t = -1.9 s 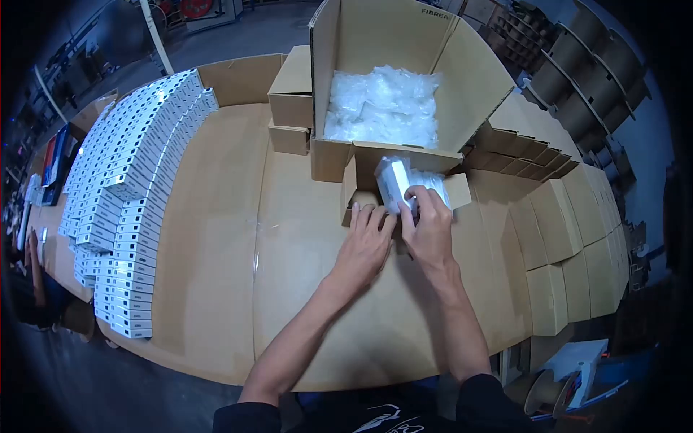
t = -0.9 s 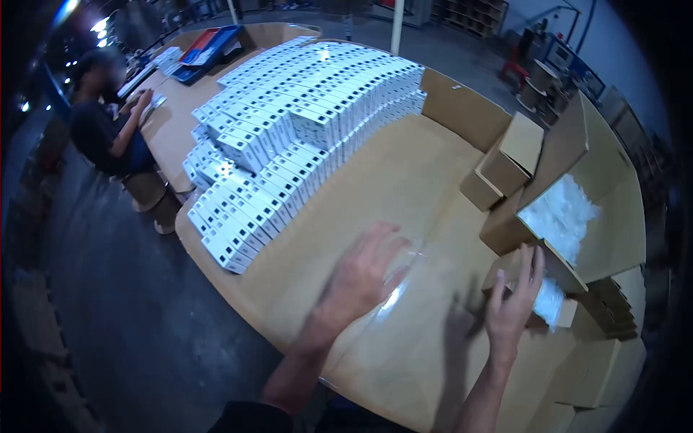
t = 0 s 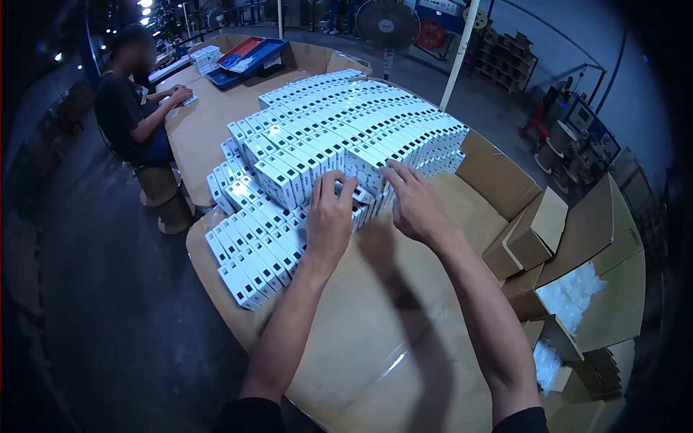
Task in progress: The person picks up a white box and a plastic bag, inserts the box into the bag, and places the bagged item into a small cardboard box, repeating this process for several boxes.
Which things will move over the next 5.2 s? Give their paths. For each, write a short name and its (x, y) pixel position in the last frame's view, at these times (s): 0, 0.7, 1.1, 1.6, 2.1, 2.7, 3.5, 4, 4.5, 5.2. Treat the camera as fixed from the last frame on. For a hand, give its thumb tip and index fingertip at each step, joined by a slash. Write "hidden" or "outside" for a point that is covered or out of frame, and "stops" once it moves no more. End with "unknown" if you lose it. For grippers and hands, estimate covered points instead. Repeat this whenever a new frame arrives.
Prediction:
small white box with logo: (356, 193) (530, 338) (611, 337) (615, 314) (602, 349) (522, 432) outside stops
clear plastic bag: hidden hidden hidden (609, 270) (586, 344) (505, 426) outside (488, 432) outside outside
left hand: (347, 202)/(352, 181) (498, 378)/(520, 365) (593, 290)/(598, 278) (611, 265)/(608, 260) (592, 320)/(586, 322) (501, 422)/(501, 416) outside/(496, 425) (507, 428)/(514, 414) (509, 420)/(498, 424) (512, 422)/(497, 424)
right hand: (399, 202)/(385, 170) (526, 356)/(521, 345) (599, 349)/(603, 335) (603, 314)/(619, 300) (590, 362)/(583, 367) outside/(508, 432) outside outside stops

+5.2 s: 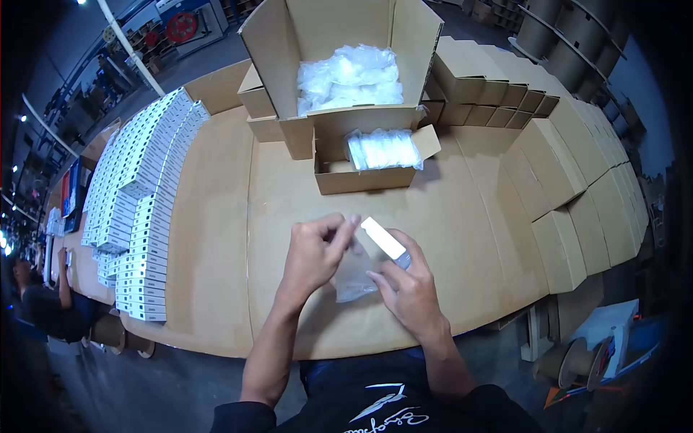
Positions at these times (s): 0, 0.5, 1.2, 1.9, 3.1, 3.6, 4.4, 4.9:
small white box with logo: (384, 245) (401, 239) (398, 243) (374, 242) (354, 230) (353, 239) (351, 258) (348, 257)
clear plastic bag: (356, 272) (349, 251) (349, 257) (365, 282) (355, 278) (354, 277) (352, 266) (347, 255)
left hand: (354, 225)/(348, 239) (318, 237)/(307, 224) (359, 266)/(348, 241) (360, 281)/(353, 262) (363, 281)/(350, 249) (333, 261)/(345, 248) (315, 255)/(325, 231) (312, 250)/(320, 228)
right hand: (374, 275)/(378, 267) (378, 265)/(388, 262) (387, 265)/(388, 261) (393, 248)/(411, 223) (363, 263)/(357, 226) (373, 238)/(360, 223) (385, 253)/(386, 249) (380, 262)/(380, 256)

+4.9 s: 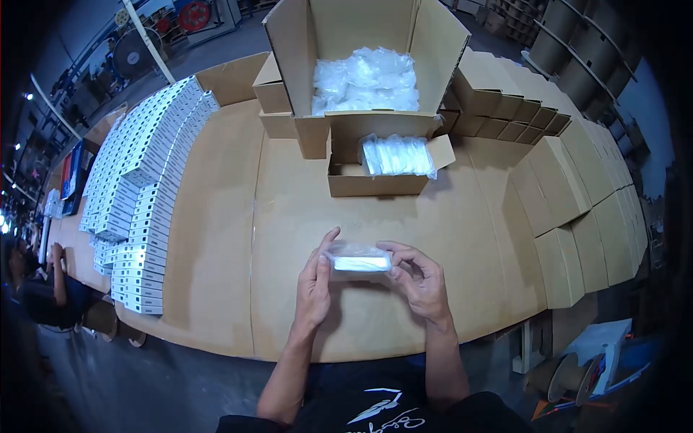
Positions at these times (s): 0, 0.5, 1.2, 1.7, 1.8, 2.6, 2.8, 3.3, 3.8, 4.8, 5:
small white box with logo: (361, 263) (362, 275) (360, 276) (365, 280) (366, 279) (363, 138) (356, 142) (353, 156) (358, 154) stops
clear plastic bag: (360, 261) (362, 272) (355, 272) (363, 281) (364, 280) (360, 136) (356, 140) (353, 154) (358, 154) stops
left hand: (323, 254)/(332, 231) (355, 271)/(359, 259) (327, 256)/(347, 254) (359, 288)/(358, 273) (358, 290)/(358, 276) (340, 215)/(329, 179) (346, 211)/(335, 173) (343, 215)/(333, 175) (280, 232)/(259, 196) (133, 192)/(127, 171) (136, 194)/(131, 182)
right hand: (392, 270)/(392, 264) (373, 284)/(371, 271) (373, 289)/(371, 270) (378, 287)/(379, 270) (377, 286)/(378, 269) (383, 159)/(389, 148) (362, 162)/(367, 153) (359, 164)/(365, 160) (354, 182)/(364, 155) (161, 166)/(140, 156) (162, 166)/(142, 156)

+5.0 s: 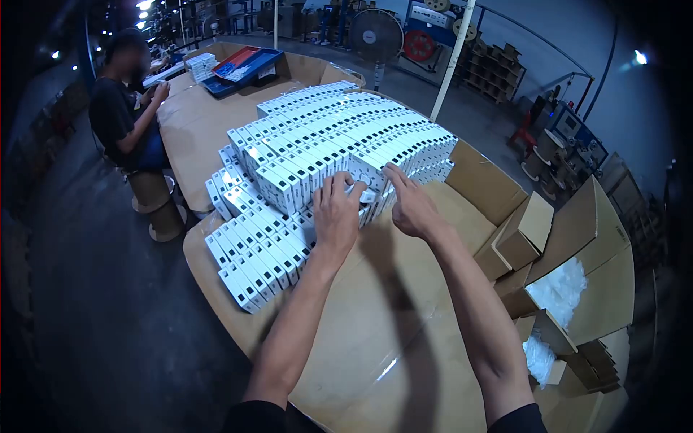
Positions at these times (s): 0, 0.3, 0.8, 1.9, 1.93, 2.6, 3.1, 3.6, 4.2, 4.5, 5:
small white box with logo: (362, 193) (380, 229) (540, 335) (590, 286) (590, 289) (560, 393) (518, 430) (513, 430) outside stops
clear plastic bag: hidden hidden hidden (590, 266) (586, 268) (547, 388) (500, 431) (488, 432) (485, 429) (496, 422) (484, 428)
left hand: (353, 202)/(362, 186) (365, 253)/(375, 237) (515, 363)/(528, 352) (591, 258)/(588, 253) (592, 261)/(590, 255) (542, 393)/(550, 378) (502, 424)/(510, 412) (498, 432)/(512, 421) (502, 408)/(503, 400) (484, 424)/(485, 419) outside/(484, 428)
right hand: (399, 205)/(386, 171) (411, 222)/(418, 181) (536, 347)/(532, 341) (577, 289)/(584, 286) (577, 291)/(585, 288) (537, 406)/(542, 404) outside outside outside outside outside

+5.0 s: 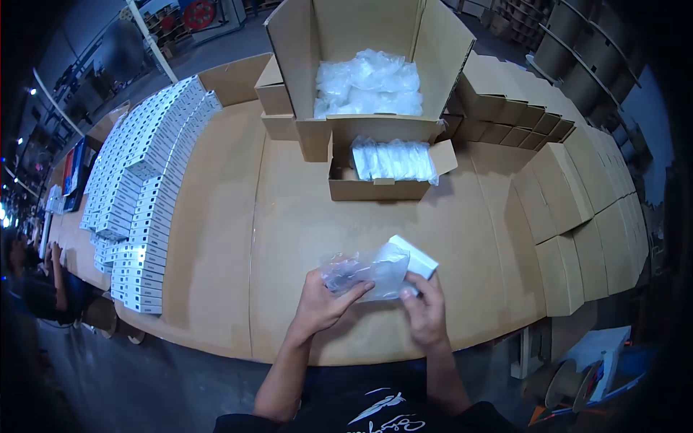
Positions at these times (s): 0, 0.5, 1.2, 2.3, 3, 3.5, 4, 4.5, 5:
small white box with logo: (413, 262) (404, 256) (379, 243) (372, 255) (362, 261) (364, 267) (360, 275) (370, 276) (368, 280)
clear plastic bag: (366, 274) (369, 293) (371, 293) (368, 292) (360, 294) (360, 289) (362, 273) stops
left hand: (371, 287)/(362, 273) (381, 302)/(371, 282) (377, 300)/(367, 275) (365, 286)/(361, 270) (327, 268)/(338, 253) (329, 266)/(330, 248) (325, 257)/(324, 256) (354, 276)/(352, 254) (347, 268)/(358, 268)
right hand: (405, 286)/(400, 276) (429, 268)/(417, 269) (401, 257)/(391, 239) (381, 282)/(387, 251) (387, 279)/(394, 254) (392, 280)/(393, 272) (380, 279)/(386, 259) (373, 282)/(376, 268) (379, 272)/(373, 264)

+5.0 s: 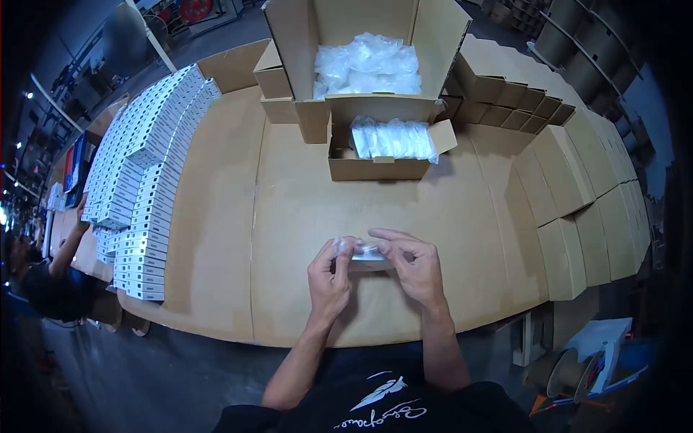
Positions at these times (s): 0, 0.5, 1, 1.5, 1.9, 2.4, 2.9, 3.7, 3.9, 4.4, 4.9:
small white box with logo: (368, 257) (361, 254) (368, 267) (374, 271) (371, 264) (363, 255) (363, 140) (342, 137) (339, 142) hidden hidden
clear plastic bag: (365, 252) (360, 249) (365, 264) (368, 270) (367, 262) (362, 256) (360, 138) (342, 135) (339, 140) hidden hidden
left hand: (347, 245)/(358, 246) (331, 237)/(344, 239) (335, 241)/(354, 242) (337, 262)/(330, 251) (359, 280)/(361, 266) (352, 266)/(352, 247) (325, 179)/(325, 153) (333, 187)/(327, 154) (331, 188)/(326, 154) (219, 205)/(198, 181) (146, 165)/(133, 147)
right hand: (379, 249)/(374, 241) (391, 240)/(388, 231) (379, 278)/(376, 257) (385, 283)/(381, 262) (373, 276)/(372, 255) (383, 264)/(378, 246) (378, 151)/(382, 136) (348, 147)/(355, 147) (349, 152)/(355, 149) (283, 159)/(290, 106) (167, 155)/(146, 136)

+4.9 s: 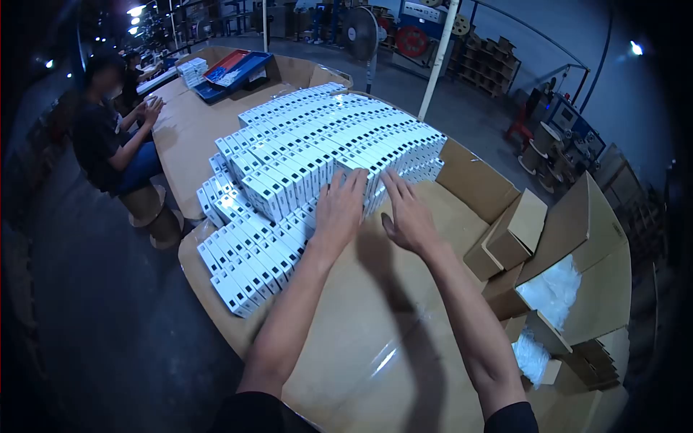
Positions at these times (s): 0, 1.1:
small white box with logo: (353, 171) (453, 305)
left hand: (357, 201)/(364, 171) (425, 332)/(438, 322)
right hand: (387, 217)/(385, 177) (456, 335)/(449, 310)

